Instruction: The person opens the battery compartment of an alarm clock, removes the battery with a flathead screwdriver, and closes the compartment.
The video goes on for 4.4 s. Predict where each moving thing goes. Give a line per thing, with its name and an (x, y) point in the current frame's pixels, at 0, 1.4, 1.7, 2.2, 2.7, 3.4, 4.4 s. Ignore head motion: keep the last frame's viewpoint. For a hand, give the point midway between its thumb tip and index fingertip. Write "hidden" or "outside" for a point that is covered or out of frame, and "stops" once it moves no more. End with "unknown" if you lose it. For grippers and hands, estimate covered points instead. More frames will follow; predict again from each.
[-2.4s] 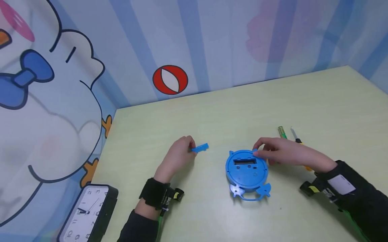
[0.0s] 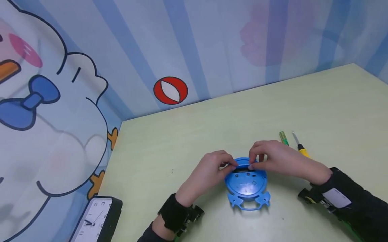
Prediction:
blue twin-bell alarm clock: (246, 179) (246, 178) (246, 178) (246, 178) (246, 178) (247, 178) (246, 169)
small blue battery cover: (243, 166) (242, 169) (242, 168) (243, 168) (243, 168) (245, 168) (244, 157)
left hand: (232, 164) (233, 163) (233, 163) (233, 163) (233, 163) (219, 175) (222, 173)
right hand: (245, 164) (239, 162) (238, 161) (238, 161) (238, 160) (261, 167) (255, 167)

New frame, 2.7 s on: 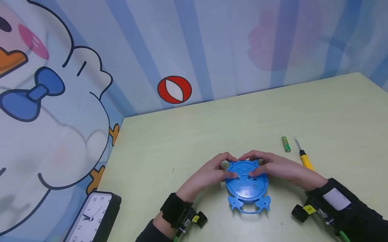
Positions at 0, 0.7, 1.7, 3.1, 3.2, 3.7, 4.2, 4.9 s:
blue twin-bell alarm clock: (247, 181) (247, 181) (247, 171) (239, 159) (239, 160) (239, 167) (239, 172) (239, 175)
small blue battery cover: (244, 171) (246, 171) (245, 160) hidden hidden hidden hidden hidden
left hand: (234, 165) (220, 177) (223, 175) (216, 157) (216, 158) (216, 163) (218, 168) (218, 170)
right hand: (240, 163) (262, 171) (256, 171) (255, 155) (254, 156) (251, 163) (251, 168) (251, 169)

